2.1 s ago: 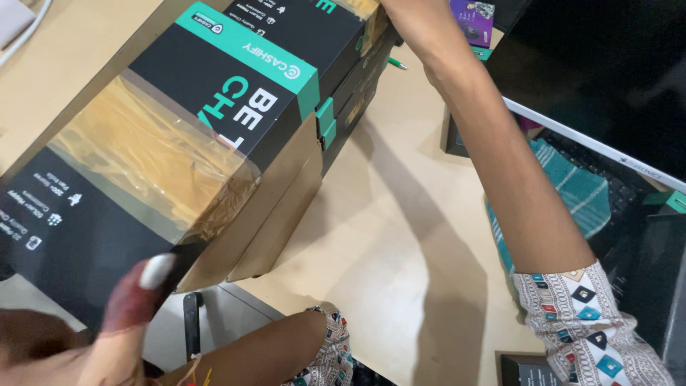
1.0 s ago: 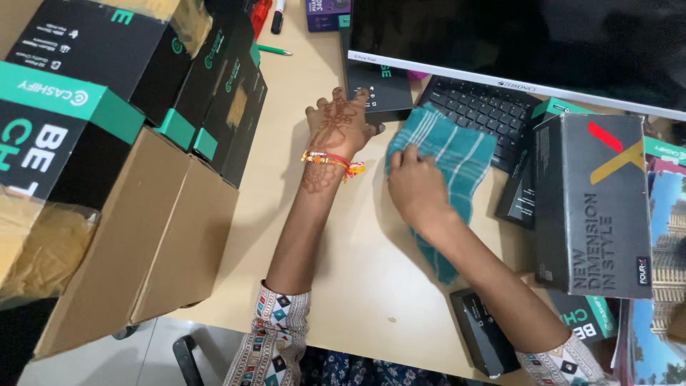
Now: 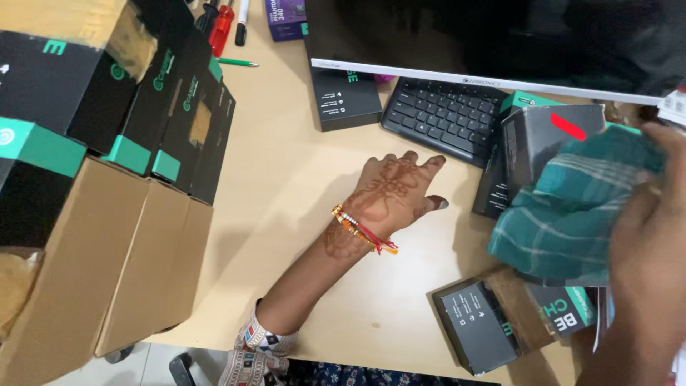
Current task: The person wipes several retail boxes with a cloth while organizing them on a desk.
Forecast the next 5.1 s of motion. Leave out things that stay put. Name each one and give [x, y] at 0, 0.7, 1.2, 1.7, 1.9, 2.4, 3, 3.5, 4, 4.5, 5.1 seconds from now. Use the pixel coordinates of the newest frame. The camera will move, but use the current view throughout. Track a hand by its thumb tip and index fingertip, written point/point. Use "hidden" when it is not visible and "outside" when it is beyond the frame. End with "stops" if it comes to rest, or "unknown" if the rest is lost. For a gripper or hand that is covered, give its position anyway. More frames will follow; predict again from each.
teal checked cloth: [573, 204] [588, 211] [649, 227] [617, 198] [547, 206] [534, 267] [456, 189] [428, 220] [354, 209] [438, 253] [368, 201]
black Cashify box with brown tape: [514, 313] [514, 313] [519, 315] [431, 250] [413, 227] [425, 212] [393, 218] [395, 210] [407, 201] [388, 177] [421, 188]
grey box with red and yellow X logo: [557, 161] [554, 191] [563, 192] [546, 179] [554, 165] [553, 195] stops
left hand: [436, 200]/[428, 154] [455, 244]/[435, 225] [503, 334]/[528, 293] [393, 275]/[414, 206] [358, 250]/[382, 172] [373, 238]/[386, 152] [376, 252]/[384, 176] [363, 241]/[368, 160] [355, 233]/[355, 150] [346, 222]/[355, 167] [376, 239]/[340, 176]
right hand: [621, 175]/[633, 134] [608, 182]/[645, 166] outside outside/[668, 166] [567, 188]/[586, 170] [500, 232]/[523, 224] [474, 183]/[494, 164] [411, 249]/[443, 209] [366, 231]/[348, 206] [459, 274]/[445, 248] [381, 217]/[364, 194]

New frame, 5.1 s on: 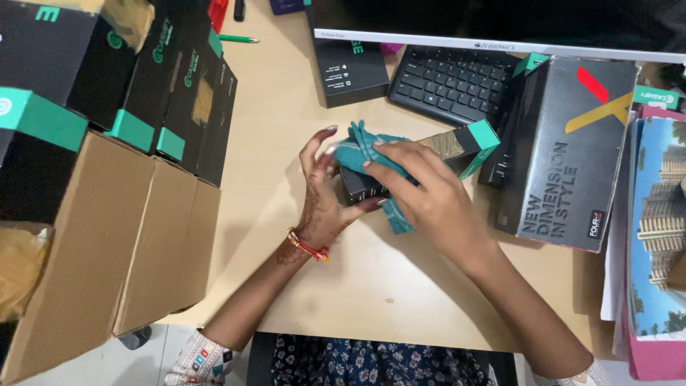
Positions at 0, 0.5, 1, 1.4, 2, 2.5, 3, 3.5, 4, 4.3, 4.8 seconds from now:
teal checked cloth: [375, 166] [426, 137] [435, 185] [425, 189] [414, 90] [424, 197] [420, 207] [402, 212] [415, 123] [379, 191] [410, 153]
black Cashify box with brown tape: [429, 159] [389, 153] [386, 150] [387, 109] [386, 136] [359, 124] [358, 130] [364, 166] [388, 178] [381, 174] [388, 177]
left hand: [385, 211]/[346, 147] [357, 187]/[334, 119] [402, 180]/[395, 122] [384, 129]/[357, 95] [394, 131]/[369, 88] [304, 91]/[305, 83] [287, 101]/[310, 86] [311, 96]/[335, 103] [352, 114]/[349, 93] [348, 110]/[346, 93] [350, 111]/[354, 99]
right hand: [389, 186]/[371, 161] [434, 173]/[413, 148] [447, 171]/[467, 132] [431, 187]/[436, 147] [409, 124]/[423, 74] [407, 164]/[429, 126] [401, 194]/[427, 156] [418, 228]/[408, 219] [417, 145]/[427, 126] [379, 225]/[386, 189] [402, 169]/[402, 137]

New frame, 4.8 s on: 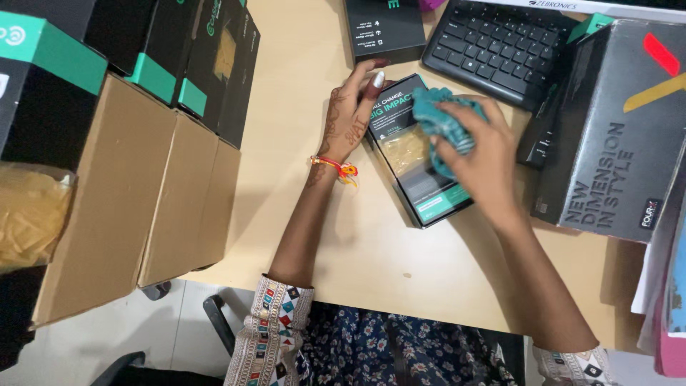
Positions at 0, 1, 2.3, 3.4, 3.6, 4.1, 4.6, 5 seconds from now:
teal checked cloth: [445, 127] [402, 223] [477, 163] [551, 77] [541, 97] [469, 137] [536, 124] [519, 122]
black Cashify box with brown tape: [416, 152] [428, 171] [442, 156] [462, 99] [474, 94] [395, 71] [428, 97] [417, 107]
left hand: [381, 76]/[385, 63] [395, 85]/[416, 93] [437, 114]/[421, 86] [456, 122]/[445, 64] [460, 118]/[447, 61] [367, 77]/[352, 42] [347, 76]/[353, 35] [344, 84]/[355, 78]
right hand: [434, 143]/[438, 108] [428, 249]/[398, 216] [469, 167]/[483, 134] [513, 119]/[520, 45] [486, 115]/[558, 52] [443, 140]/[480, 100] [500, 129]/[534, 91] [494, 120]/[505, 98]

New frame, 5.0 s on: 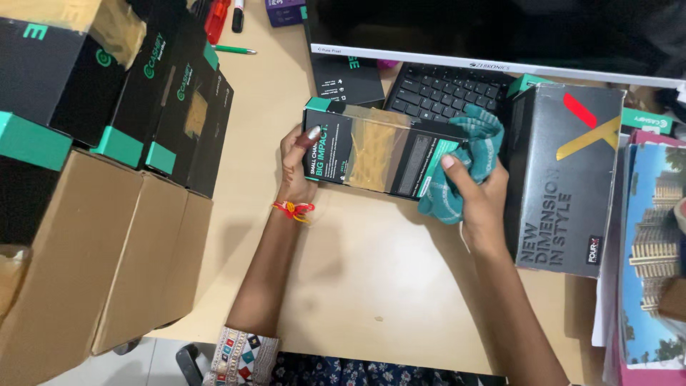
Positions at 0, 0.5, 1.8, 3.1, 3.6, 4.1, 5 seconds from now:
teal checked cloth: [469, 161] [430, 192] [401, 195] [408, 194] [409, 191] [406, 193] [464, 248]
black Cashify box with brown tape: [381, 150] [328, 114] hidden hidden hidden [99, 58] [99, 58]
left hand: [314, 131]/[325, 125] [255, 120]/[273, 107] outside unknown
right hand: [448, 160]/[456, 140] [432, 188]/[450, 152] [401, 199]/[392, 178] [409, 192]/[400, 176] [412, 185]/[404, 170] [410, 188]/[403, 174] [456, 273]/[457, 233]

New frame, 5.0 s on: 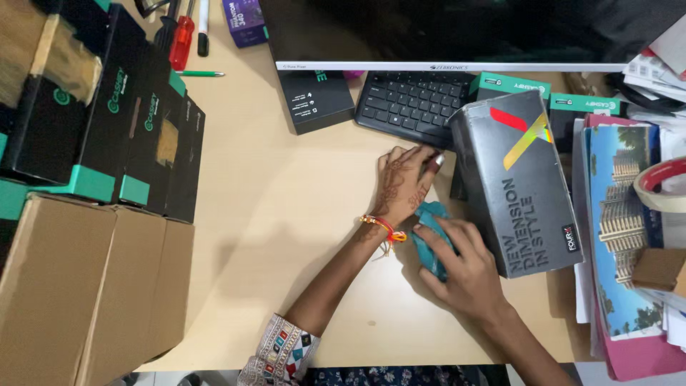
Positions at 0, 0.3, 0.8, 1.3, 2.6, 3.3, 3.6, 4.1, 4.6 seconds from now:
teal checked cloth: [431, 238] [460, 243] [449, 241] [436, 221] [335, 193] [419, 198] [461, 154] [370, 128] [391, 169]
black Cashify box without tape: [488, 107] [498, 99] [466, 107] [384, 140] [381, 165] [377, 175] [383, 122] [342, 150] [313, 124]
grey box with red and yellow X logo: [518, 184] [527, 186] [511, 185] [489, 172] stops
left hand: [435, 163]/[435, 156] [463, 175]/[457, 158] [454, 186]/[438, 153] [371, 174]/[353, 160] [336, 241]/[330, 189] [372, 157]/[357, 165] [367, 152]/[349, 113] [357, 174]/[347, 119] [286, 142]/[292, 127]
right hand: [426, 263]/[422, 225] [454, 271]/[451, 237] [440, 265]/[442, 234] [427, 239]/[431, 207] [338, 235]/[323, 189] [405, 211]/[422, 161] [447, 164]/[476, 121] [360, 176]/[341, 128] [373, 178]/[391, 134]

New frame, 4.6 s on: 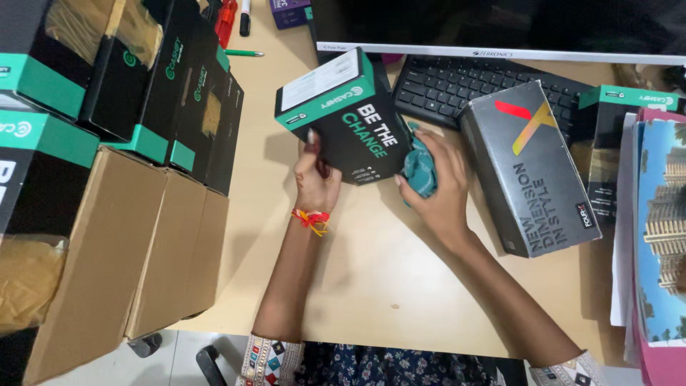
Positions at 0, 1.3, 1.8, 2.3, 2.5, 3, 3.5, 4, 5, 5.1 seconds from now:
teal checked cloth: [420, 166] [367, 212] [403, 158] [534, 147] [403, 128] [407, 173] [448, 202] [436, 237] [358, 102] [374, 122]
black Cashify box without tape: [345, 118] [378, 165] [374, 170] [389, 128] [381, 168] [352, 142] [361, 145] [387, 169] [384, 177] [383, 181]
left hand: [318, 134]/[324, 120] [331, 139]/[366, 130] [347, 144]/[375, 132] [367, 134]/[353, 102] [408, 162]/[379, 112] [330, 141]/[322, 113] [299, 134]/[324, 115] [324, 137]/[359, 126] [342, 132]/[349, 113] [357, 140]/[350, 117]
right hand: [400, 174]/[423, 131] [354, 255]/[359, 196] [399, 162]/[410, 130] [509, 142]/[529, 109] [403, 168]/[402, 119] [387, 174]/[409, 126] [420, 202]/[432, 167] [428, 242]/[421, 219] [358, 116]/[360, 75] [373, 139]/[381, 95]

